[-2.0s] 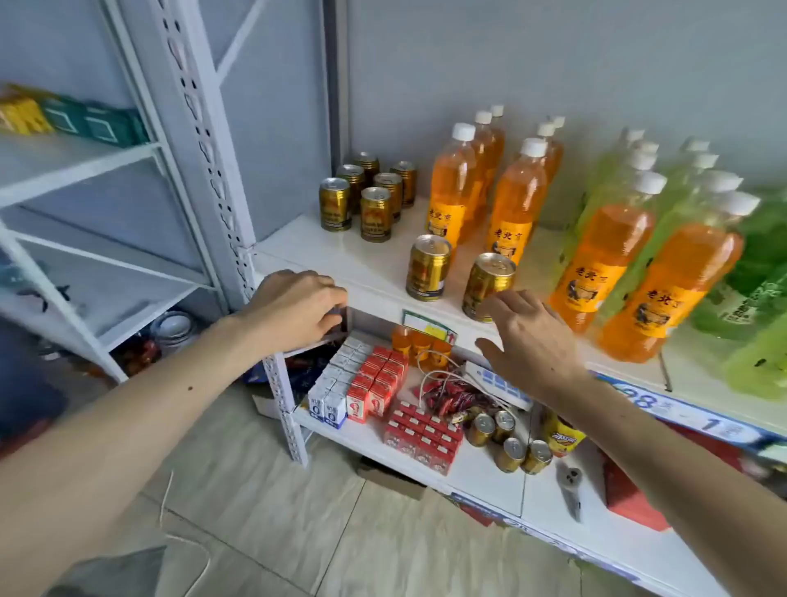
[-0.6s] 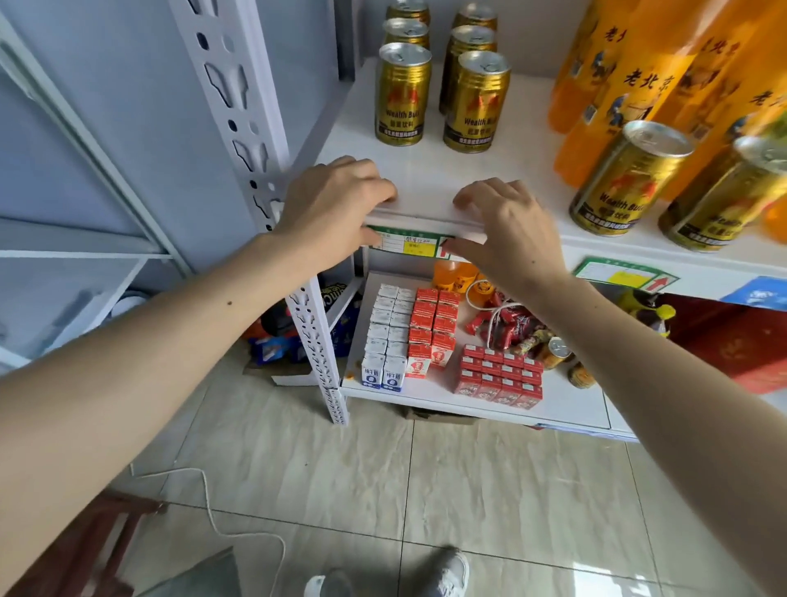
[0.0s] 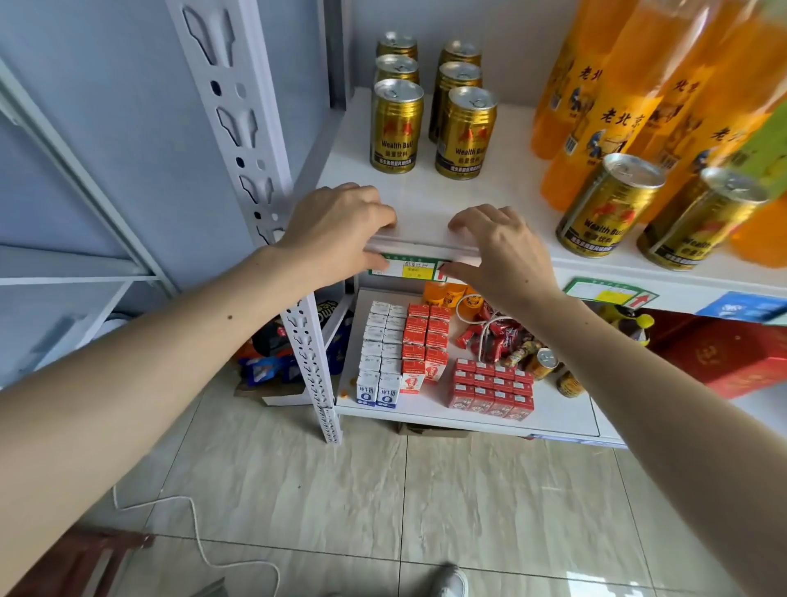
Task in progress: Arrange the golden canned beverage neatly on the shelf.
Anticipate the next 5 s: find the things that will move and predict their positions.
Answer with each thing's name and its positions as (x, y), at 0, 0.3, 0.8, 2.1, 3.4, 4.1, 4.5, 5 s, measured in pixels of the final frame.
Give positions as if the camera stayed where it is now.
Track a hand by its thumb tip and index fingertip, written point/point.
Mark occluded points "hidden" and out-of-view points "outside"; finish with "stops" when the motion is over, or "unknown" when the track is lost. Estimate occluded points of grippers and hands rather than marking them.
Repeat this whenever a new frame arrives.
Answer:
golden drink can: (396, 70) (396, 70) (396, 70) (396, 70) (396, 70) (397, 81) (415, 51) (404, 61)
golden drink can: (456, 79) (456, 79) (456, 79) (456, 79) (456, 79) (457, 87) (477, 29) (470, 60)
left hand: (390, 261)/(392, 218) (408, 238)/(392, 211) (407, 177)/(363, 130) (402, 167)/(363, 120) (428, 45)/(397, 13) (421, 75)/(391, 50) (435, 12)/outside (433, 33)/(388, 5)
right hand: (442, 267)/(454, 226) (439, 264)/(450, 224) (417, 123)/(437, 77) (439, 115)/(467, 85) (449, 50)/(484, 71) (443, 67)/(471, 62) outside (460, 13)/(489, 23)

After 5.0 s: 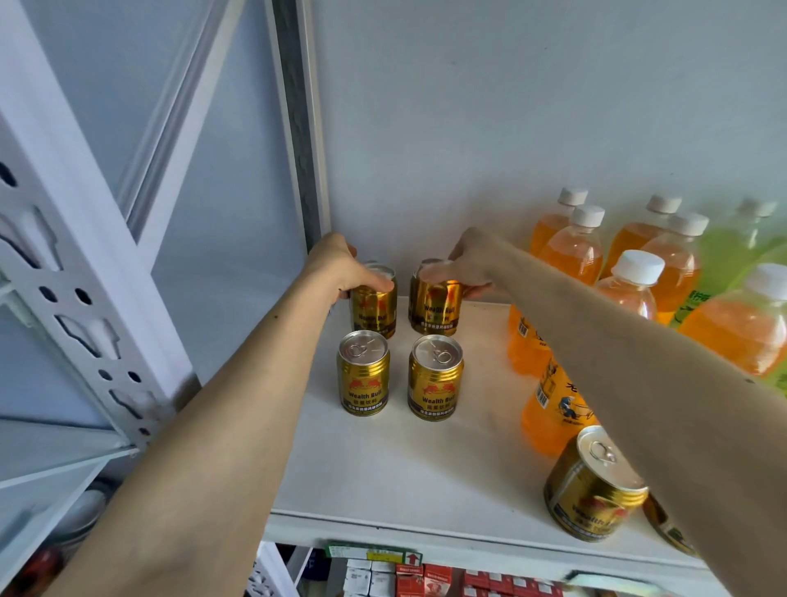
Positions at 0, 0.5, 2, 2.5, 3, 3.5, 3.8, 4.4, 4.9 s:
golden drink can: (373, 303) (367, 320) (369, 314) stops
golden drink can: (434, 300) (429, 323) stops
golden drink can: (372, 277) (372, 277) (365, 248) (370, 264) (371, 282) stops
golden drink can: (422, 300) (422, 300) (429, 216) (430, 244) (425, 275) (425, 283) stops
left hand: (395, 287)/(357, 257) (394, 295)/(361, 276) (368, 243)/(361, 233) (377, 263)/(362, 246) (370, 299)/(370, 269) (345, 302)/(352, 264) (351, 288)/(357, 253) (396, 308)/(406, 256) (518, 479)/(518, 404)
right hand: (418, 272)/(448, 269) (407, 312)/(436, 297) (414, 214)/(437, 202) (411, 240)/(438, 226) (403, 284)/(430, 265) (407, 297)/(431, 277) (417, 282)/(440, 265) (469, 308)/(474, 269) (640, 512)/(636, 420)

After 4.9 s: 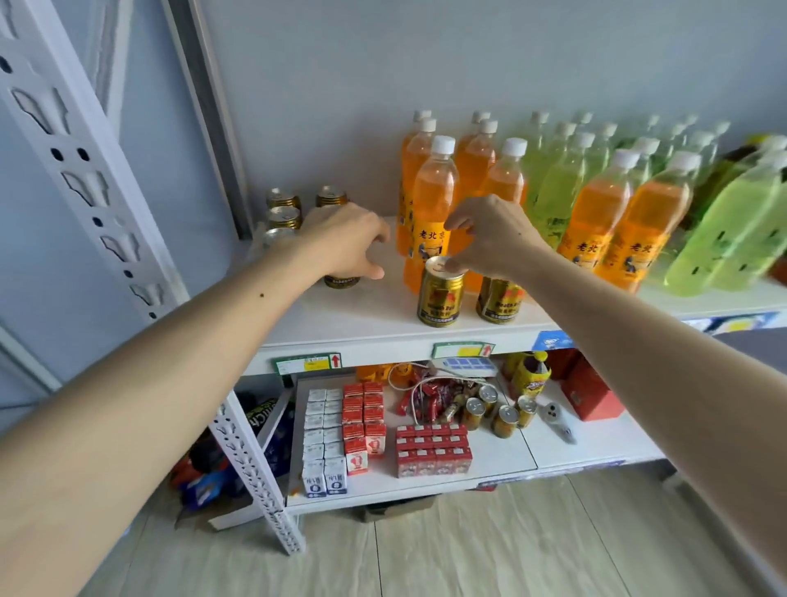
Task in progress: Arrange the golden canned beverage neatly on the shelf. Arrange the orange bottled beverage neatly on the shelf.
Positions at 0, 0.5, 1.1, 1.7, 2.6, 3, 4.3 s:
golden drink can: (440, 292) (440, 292) (440, 290) (434, 285) (283, 290) (283, 293) (281, 296)
golden drink can: (499, 299) (499, 299) (504, 289) (505, 287) (356, 288) (346, 291) (342, 292)
left hand: (385, 276)/(385, 240) (439, 320)/(419, 271) (466, 297)/(446, 273) (463, 287)/(436, 267) (309, 296)/(282, 274) (304, 301)/(284, 277) (420, 275)/(405, 226)
right hand: (443, 269)/(442, 227) (499, 310)/(509, 252) (492, 292)/(511, 267) (492, 279)/(503, 273) (335, 288)/(360, 263) (326, 292)/(352, 265) (457, 274)/(475, 230)

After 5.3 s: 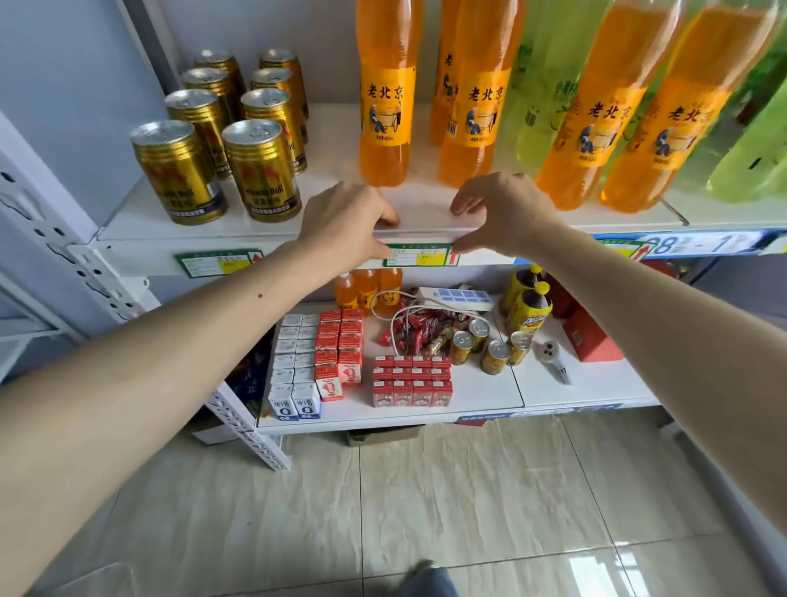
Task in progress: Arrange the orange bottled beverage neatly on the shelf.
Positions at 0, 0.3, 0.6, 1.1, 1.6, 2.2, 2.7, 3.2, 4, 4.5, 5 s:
orange soda bottle: (387, 86) (387, 86) (387, 86) (382, 59) (381, 56) (382, 66) stops
orange soda bottle: (480, 89) (480, 89) (480, 89) (480, 89) (480, 89) (480, 89) (480, 89) (480, 89) (486, 69) (483, 70) (485, 81)
left hand: (394, 250)/(399, 215) (396, 258)/(395, 217) (392, 184)/(364, 148) (407, 165)/(371, 136) (405, 149)/(383, 142) (402, 162)/(365, 133) (395, 148)/(345, 127) (477, 163)/(449, 131) (482, 147)/(463, 122) (473, 156)/(446, 126) (378, 71)/(375, 70)
right hand: (448, 249)/(454, 212) (449, 248)/(454, 209) (411, 118)/(439, 62) outside outside outside outside (465, 19)/outside outside/(498, 5) (473, 10)/outside outside

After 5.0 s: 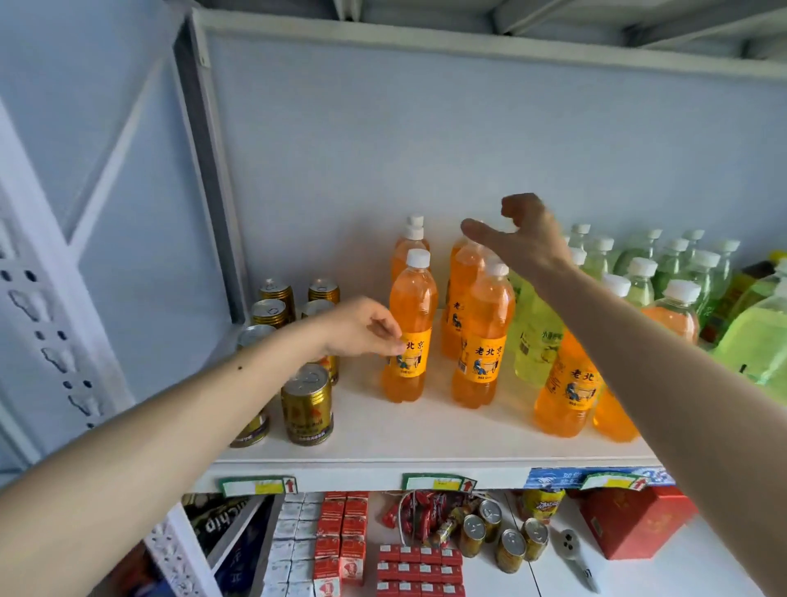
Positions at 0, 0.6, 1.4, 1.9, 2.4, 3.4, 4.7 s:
orange soda bottle: (408, 250) (408, 250) (396, 278) (385, 241) (394, 266) (409, 274) (409, 274)
orange soda bottle: (414, 223) (414, 223) (414, 223) (414, 223) (414, 223) (414, 223) (380, 228)
left hand: (407, 349)/(404, 339) (401, 284)/(389, 260) (410, 287)/(412, 270) (391, 233)/(398, 230) (394, 265)/(397, 255) (388, 257)/(389, 248) (379, 230)/(382, 227)
right hand: (464, 219)/(503, 199) (387, 230)/(424, 239) unknown

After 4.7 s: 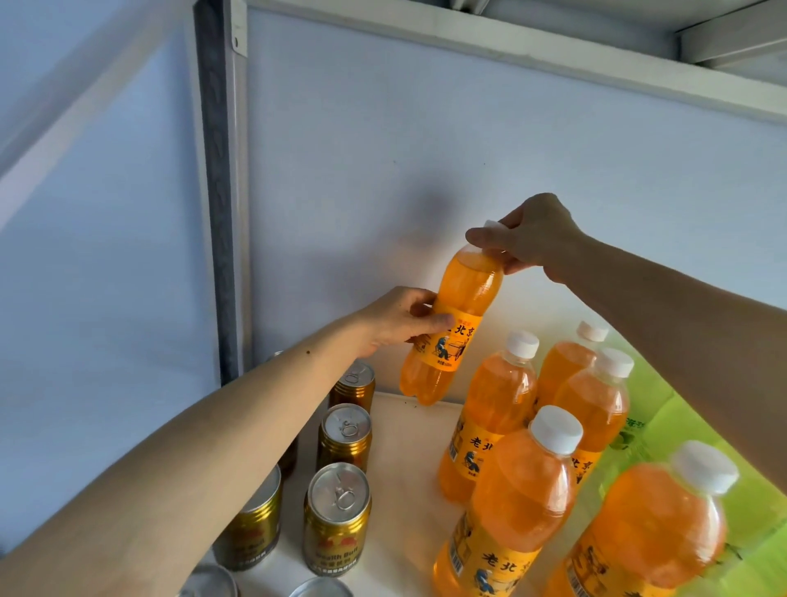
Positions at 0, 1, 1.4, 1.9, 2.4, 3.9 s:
orange soda bottle: (453, 318) (470, 363) (469, 364) (471, 349) stops
orange soda bottle: (568, 363) (568, 363) (568, 363) (568, 363) (591, 372) (592, 341)
left hand: (452, 321)/(450, 310) (444, 356)/(437, 327) (456, 347)/(447, 318) (499, 312)/(485, 279) (522, 299)/(509, 268) (568, 275)/(551, 240)
right hand: (465, 236)/(486, 246) (464, 314)/(490, 312) (465, 309)/(496, 310) (572, 312)/(599, 309) (558, 332)/(591, 339) (575, 281)/(599, 291)

